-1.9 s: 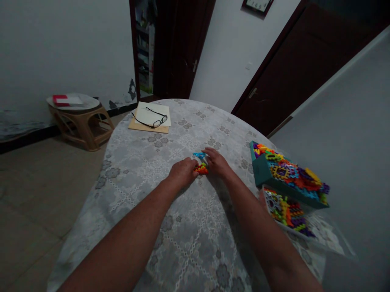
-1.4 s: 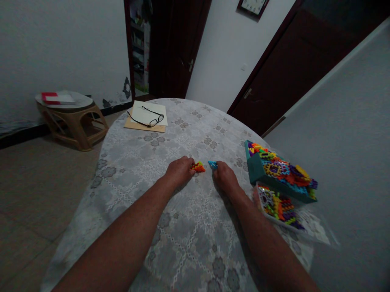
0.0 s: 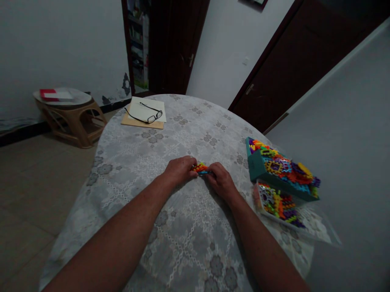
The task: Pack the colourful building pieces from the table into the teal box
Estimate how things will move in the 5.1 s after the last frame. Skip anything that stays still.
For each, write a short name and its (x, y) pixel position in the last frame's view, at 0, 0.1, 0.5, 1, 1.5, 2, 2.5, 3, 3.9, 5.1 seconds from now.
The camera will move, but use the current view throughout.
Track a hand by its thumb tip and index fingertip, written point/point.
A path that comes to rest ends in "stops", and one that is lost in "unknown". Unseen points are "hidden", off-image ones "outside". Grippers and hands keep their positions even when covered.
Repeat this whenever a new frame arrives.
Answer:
stack of colourful triangle pieces: (200, 169) (202, 168) (202, 169) (204, 169) (204, 171) (200, 171) (201, 170) (201, 169) (265, 182) hidden
blue triangle piece: (204, 173) (204, 172) (205, 173) (205, 173) (204, 176) (202, 175) (202, 174) (204, 173) (267, 188) hidden
clear plastic tray: (292, 214) (292, 214) (292, 214) (292, 214) (292, 214) (292, 214) (292, 214) (292, 214) (292, 214) (275, 207)
pile of colourful building pieces: (279, 205) (279, 205) (279, 205) (279, 205) (279, 205) (279, 205) (279, 205) (279, 205) (279, 205) (257, 198)
right hand: (207, 175)/(205, 173) (206, 174)/(205, 170) (205, 175)/(202, 166) (208, 175)/(206, 168) (208, 179)/(206, 176) (205, 176)/(204, 164) (205, 176)/(202, 165) (203, 175)/(201, 163) (267, 190)/(264, 180) (337, 236)/(328, 236)

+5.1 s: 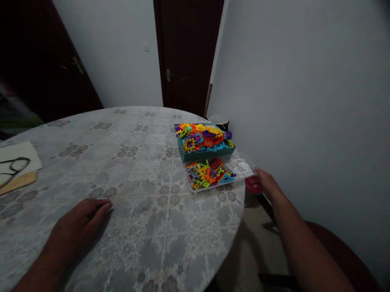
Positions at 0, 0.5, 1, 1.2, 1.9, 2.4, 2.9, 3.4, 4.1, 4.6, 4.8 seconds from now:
clear plastic tray: (218, 174) (221, 174) (207, 192) (195, 197) (121, 208) (104, 202) (94, 201) (94, 198) (94, 181) (113, 174) (103, 170)
pile of colourful building pieces: (209, 174) (212, 173) (195, 190) (182, 193) (99, 196) (80, 191) (69, 191) (72, 188) (84, 167) (99, 166) (85, 170)
pile of white square pieces: (240, 168) (239, 171) (230, 191) (220, 198) (127, 229) (96, 233) (84, 232) (88, 231) (94, 201) (92, 204) (92, 206)
left hand: (109, 206)/(110, 208) (106, 207)/(109, 209) (112, 211)/(116, 210) (112, 210)/(119, 210) (59, 200)/(49, 196) (60, 204)/(56, 196) (62, 206)/(67, 197) (57, 208)/(55, 199) (51, 202)/(53, 189) (65, 199)/(64, 190) (69, 199)/(67, 190)
right hand: (255, 169)/(252, 172) (249, 176)/(249, 174) (242, 193)/(244, 198) (232, 201)/(235, 208) (130, 253)/(144, 266) (96, 271)/(105, 270) (92, 255)/(95, 257) (116, 235)/(112, 228) (101, 218)/(103, 221) (104, 207)/(109, 207) (104, 204)/(115, 200)

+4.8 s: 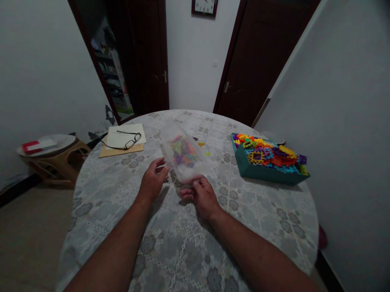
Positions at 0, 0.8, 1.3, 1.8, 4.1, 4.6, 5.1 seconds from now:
clear plastic tray: (183, 154) (183, 141) (188, 164) (207, 184) (274, 209) stops
left hand: (170, 167)/(166, 160) (153, 158)/(159, 158) (132, 155)/(159, 156) (156, 164)/(173, 164) (207, 212)/(212, 202) (205, 209)/(207, 197) (203, 197)/(204, 194)
right hand: (191, 180)/(193, 180) (218, 171)/(217, 171) (242, 164)/(234, 171) unknown

